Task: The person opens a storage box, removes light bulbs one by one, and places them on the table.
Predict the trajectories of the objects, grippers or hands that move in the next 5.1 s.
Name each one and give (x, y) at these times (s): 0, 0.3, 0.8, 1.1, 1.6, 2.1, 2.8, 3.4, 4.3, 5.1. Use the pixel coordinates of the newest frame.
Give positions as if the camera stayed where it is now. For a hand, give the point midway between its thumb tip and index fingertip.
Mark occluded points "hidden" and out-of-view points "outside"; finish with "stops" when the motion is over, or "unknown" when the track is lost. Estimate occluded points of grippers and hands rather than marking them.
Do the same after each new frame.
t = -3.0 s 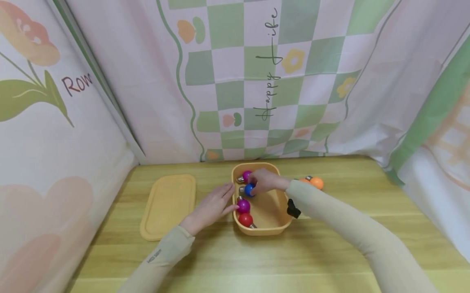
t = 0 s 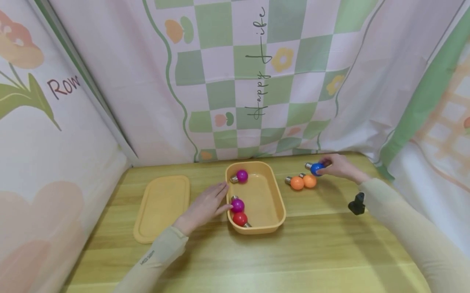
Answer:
blue light bulb: (316, 168) (320, 171) (322, 176) (322, 178) stops
right hand: (327, 169) (332, 172) (334, 175) (334, 177) (334, 178) (334, 178) (335, 172) (309, 164) (269, 167) (255, 172)

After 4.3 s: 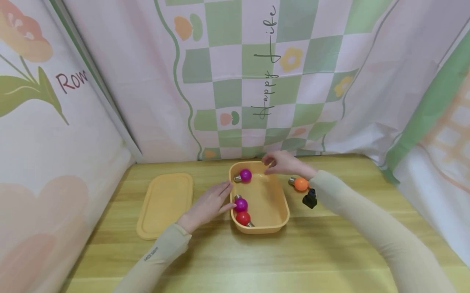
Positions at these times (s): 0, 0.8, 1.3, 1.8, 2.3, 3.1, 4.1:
purple light bulb: (245, 175) (245, 175) (244, 175) (243, 181) (242, 181) (256, 178) (289, 168)
right hand: (274, 168) (259, 172) (257, 175) (256, 180) (255, 181) (267, 177) (298, 168)

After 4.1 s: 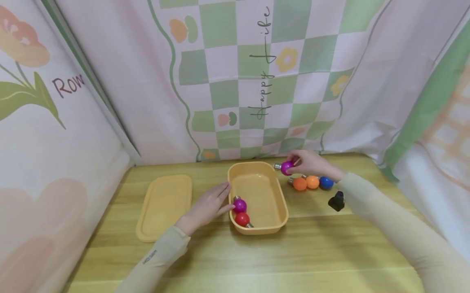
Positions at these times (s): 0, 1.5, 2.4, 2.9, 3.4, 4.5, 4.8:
purple light bulb: (286, 168) (337, 170) (339, 180) stops
right hand: (296, 168) (349, 170) (350, 178) (351, 179) (353, 178) (326, 169) (313, 172)

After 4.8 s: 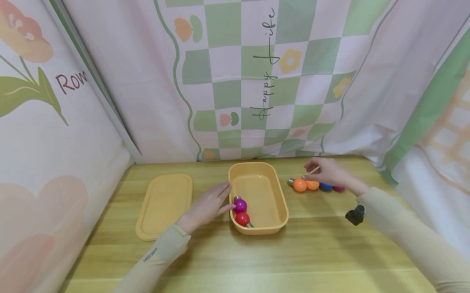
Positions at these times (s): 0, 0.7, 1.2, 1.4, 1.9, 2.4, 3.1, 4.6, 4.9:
purple light bulb: (240, 206) (240, 206) (240, 206) (240, 206) (240, 206) (240, 205) (243, 203) (289, 180) (301, 178)
right hand: (314, 174) (286, 186) (266, 196) (261, 198) (252, 201) (249, 205) (253, 204) (297, 181) (309, 179)

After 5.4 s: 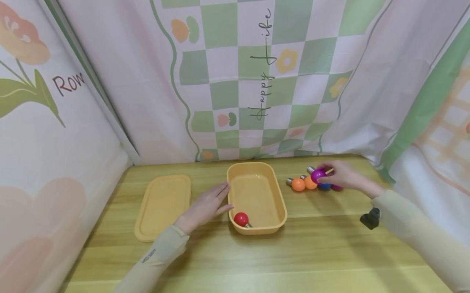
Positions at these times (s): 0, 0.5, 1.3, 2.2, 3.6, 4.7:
purple light bulb: (317, 176) (334, 174) (351, 177) (353, 184) stops
right hand: (325, 177) (343, 175) (361, 177) (364, 183) stops

